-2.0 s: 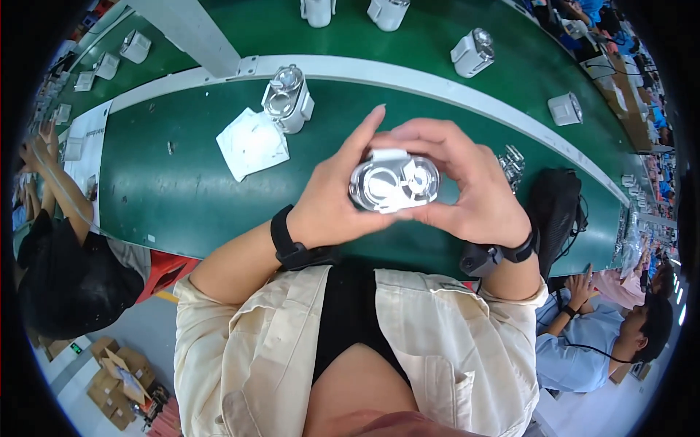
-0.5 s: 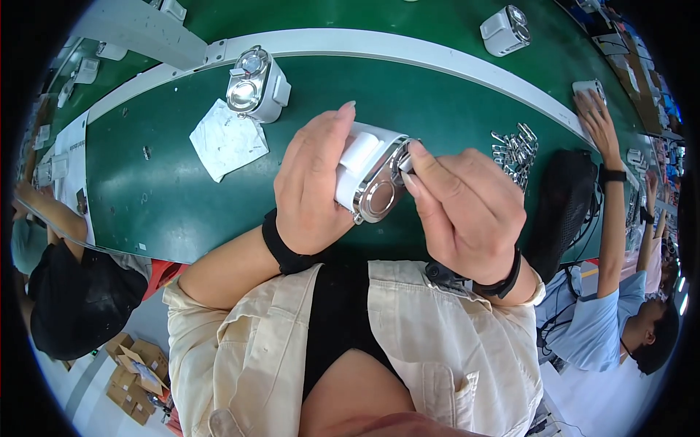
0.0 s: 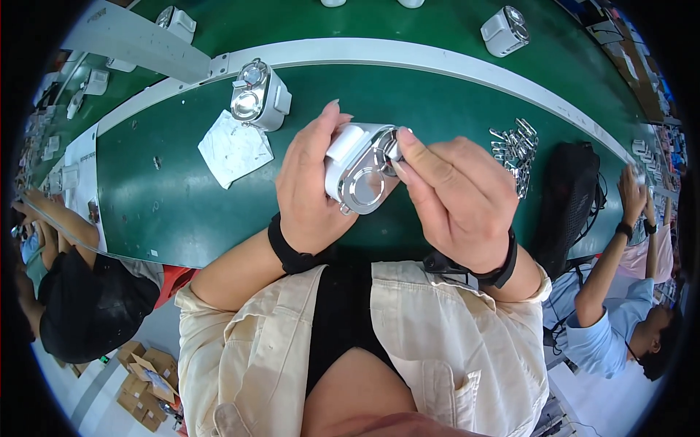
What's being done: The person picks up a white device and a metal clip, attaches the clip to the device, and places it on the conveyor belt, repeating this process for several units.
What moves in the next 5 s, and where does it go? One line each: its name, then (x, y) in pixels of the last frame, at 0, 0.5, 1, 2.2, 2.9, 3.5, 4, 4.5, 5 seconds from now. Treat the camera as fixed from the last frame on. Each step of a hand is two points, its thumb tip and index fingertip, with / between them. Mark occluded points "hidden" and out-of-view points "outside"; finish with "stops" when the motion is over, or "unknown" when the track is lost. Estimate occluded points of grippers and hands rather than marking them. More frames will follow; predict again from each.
white device with chrome top: (363, 167) (372, 165) (369, 169) (499, 27) (529, 40) (559, 55) stops
white device with chrome top: (411, 2) (411, 2) (411, 2) (411, 2) outside (352, 174) (355, 170) (357, 174) (374, 196)
left hand: (377, 168)/(333, 100) (390, 161)/(352, 99) (386, 176)/(341, 95) (398, 176)/(348, 82) (369, 194)/(299, 97) (368, 165)/(315, 101) (372, 164)/(324, 100) (375, 169)/(320, 105) (385, 182)/(345, 119)
right hand: (406, 167)/(405, 133) (416, 169)/(412, 140) (420, 164)/(412, 100) (520, 7)/(508, 5) (462, 22)/outside (388, 170)/(397, 152) (396, 152)/(400, 137) (403, 176)/(401, 123) (405, 174)/(355, 131)

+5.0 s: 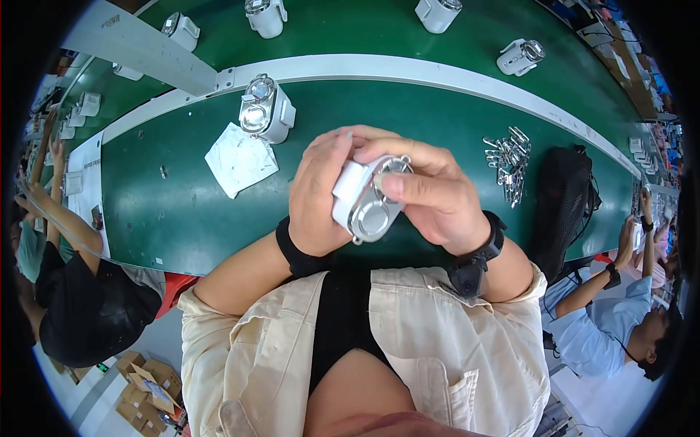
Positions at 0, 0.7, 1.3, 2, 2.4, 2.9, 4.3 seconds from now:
white device with chrome top: (370, 197) (337, 158) (486, 26) stops
white device with chrome top: (439, 13) (439, 13) (439, 13) (404, 205) (352, 169) (361, 182) (379, 168)
left hand: (380, 189)/(345, 133) (364, 177)/(312, 107) (391, 166)/(327, 85) (414, 236)/(362, 105) (369, 181)/(309, 111) (372, 181)/(326, 116) (373, 162)/(354, 119)
right hand: (394, 177)/(353, 143) (352, 127)/(323, 125) outside (425, 244)/(382, 166) (392, 194)/(405, 152) (389, 173)/(392, 158) (409, 169)/(407, 144)

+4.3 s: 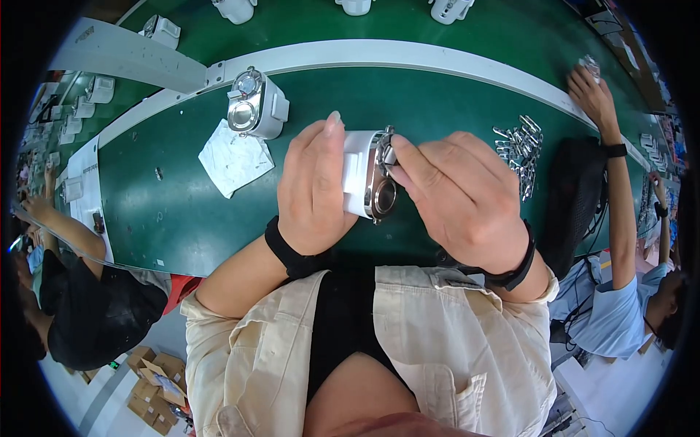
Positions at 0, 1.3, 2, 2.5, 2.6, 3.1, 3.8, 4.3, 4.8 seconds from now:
white device with chrome top: (367, 175) (371, 186) (461, 80) (543, 43) stops
white device with chrome top: (354, 5) (354, 5) (354, 5) (354, 5) (354, 5) outside (393, 3) stops
white device with chrome top: (256, 104) (256, 104) (256, 104) (256, 104) (256, 104) (256, 104) (303, 130) (320, 153) (326, 160)
left hand: (368, 160)/(337, 115) (382, 188)/(337, 110) (388, 196)/(308, 101) (365, 220)/(275, 119) (364, 215)/(273, 117) (336, 229)/(219, 149) (283, 158)/(208, 135) (292, 184)/(205, 175) (288, 186)/(210, 178)
right hand: (408, 170)/(403, 142) (392, 163)/(350, 131) (519, 58)/(473, 38) outside outside (402, 9)/outside (248, 190)/(247, 167) (269, 216)/(268, 203) (279, 196)/(250, 186)

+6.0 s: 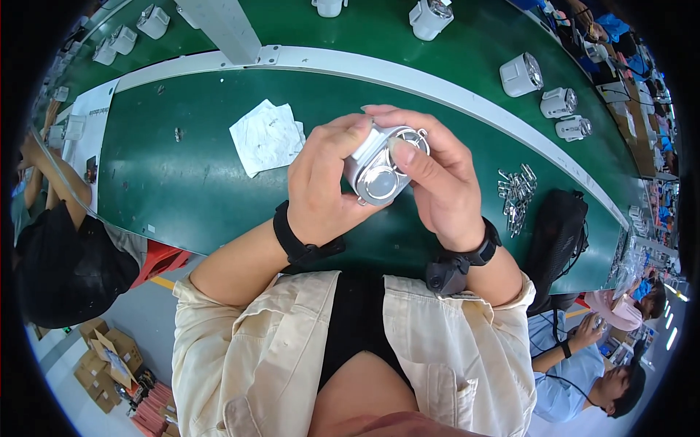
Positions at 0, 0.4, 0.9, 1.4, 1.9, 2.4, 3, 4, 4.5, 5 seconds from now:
white device with chrome top: (383, 163) (378, 159) (379, 154) (383, 155) (391, 187) (381, 183) (388, 186) (432, 122) (475, 50) (475, 50)
white device with chrome top: (431, 17) (431, 17) (431, 17) (431, 17) (431, 17) (431, 17) (431, 17) (431, 17) (431, 17) (525, 90)
left hand: (387, 174)/(369, 121) (395, 174)/(375, 122) (401, 161)/(380, 122) (407, 158)/(387, 119) (414, 211)/(389, 136) (415, 198)/(382, 133) (423, 197)/(394, 140) (436, 183)/(403, 97) (426, 182)/(381, 92) (422, 219)/(386, 107)
right hand: (404, 148)/(378, 119) (422, 132)/(386, 113) (430, 129)/(395, 107) (429, 133)/(394, 102) (438, 144)/(367, 108) (402, 182)/(372, 116) (407, 188)/(378, 121) (459, 98)/(436, 70) (508, 20)/(532, 15) (519, 116)/(544, 61)

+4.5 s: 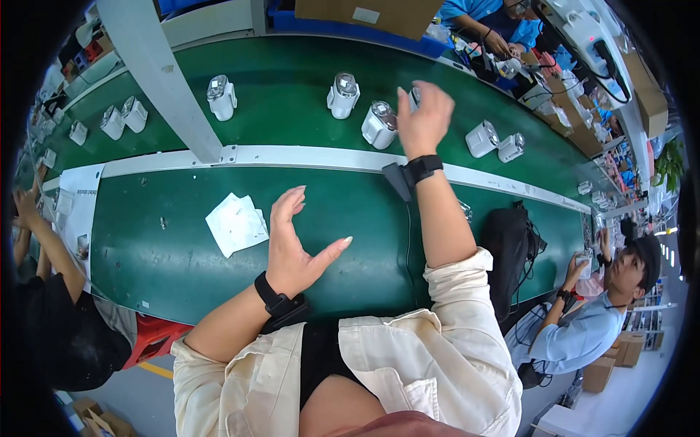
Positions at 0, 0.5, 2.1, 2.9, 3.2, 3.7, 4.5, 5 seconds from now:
white device with chrome top: (413, 99) (407, 152) (336, 242) (341, 246) (340, 243) (336, 125) (430, 144) (430, 144)
white device with chrome top: (343, 95) (343, 95) (343, 95) (343, 95) (343, 95) (343, 95) (376, 148) (337, 235)
left hand: (343, 241)/(300, 189) (345, 267)/(305, 198) (344, 235)/(328, 201) (358, 254)/(343, 210) (356, 252)/(339, 208) (342, 227)/(301, 178) (332, 258)/(287, 200) (346, 256)/(315, 198)
right hand: (397, 96)/(416, 83) (403, 175)/(420, 124) (359, 242)/(354, 221) (362, 231)/(337, 212) (362, 227)/(338, 210) (345, 109)/(335, 107) (379, 170)/(391, 121) (368, 244)/(373, 219)

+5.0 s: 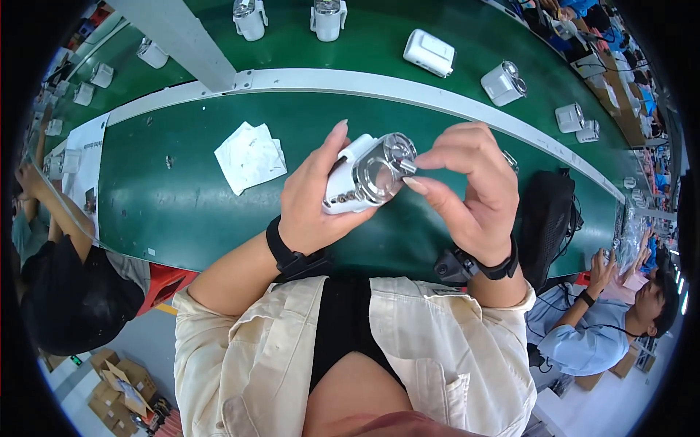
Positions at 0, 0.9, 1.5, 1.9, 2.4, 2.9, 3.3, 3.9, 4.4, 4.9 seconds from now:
white device with chrome top: (370, 173) (412, 175) (442, 188) (456, 191) (441, 186) (408, 180) (407, 182) (451, 77) (450, 50) (441, 72)
white device with chrome top: (328, 19) (328, 19) (328, 19) (328, 19) (328, 19) (328, 19) (328, 19) (328, 19) (328, 19) (401, 31)
left hand: (380, 200)/(341, 119) (391, 188)/(371, 128) (403, 208)/(391, 139) (409, 200)/(403, 149) (412, 205)/(402, 137) (383, 194)/(378, 159) (398, 198)/(389, 150) (389, 179)/(351, 108) (362, 172)/(320, 108) (360, 184)/(310, 116)
right hand: (414, 190)/(426, 154) (427, 186)/(425, 156) (442, 170)/(406, 145) (452, 170)/(415, 151) (439, 174)/(403, 137) (418, 163)/(382, 138) (414, 172)/(383, 143) (463, 59)/(438, 56) (451, 25)/(465, 29) (401, 55)/(413, 24)

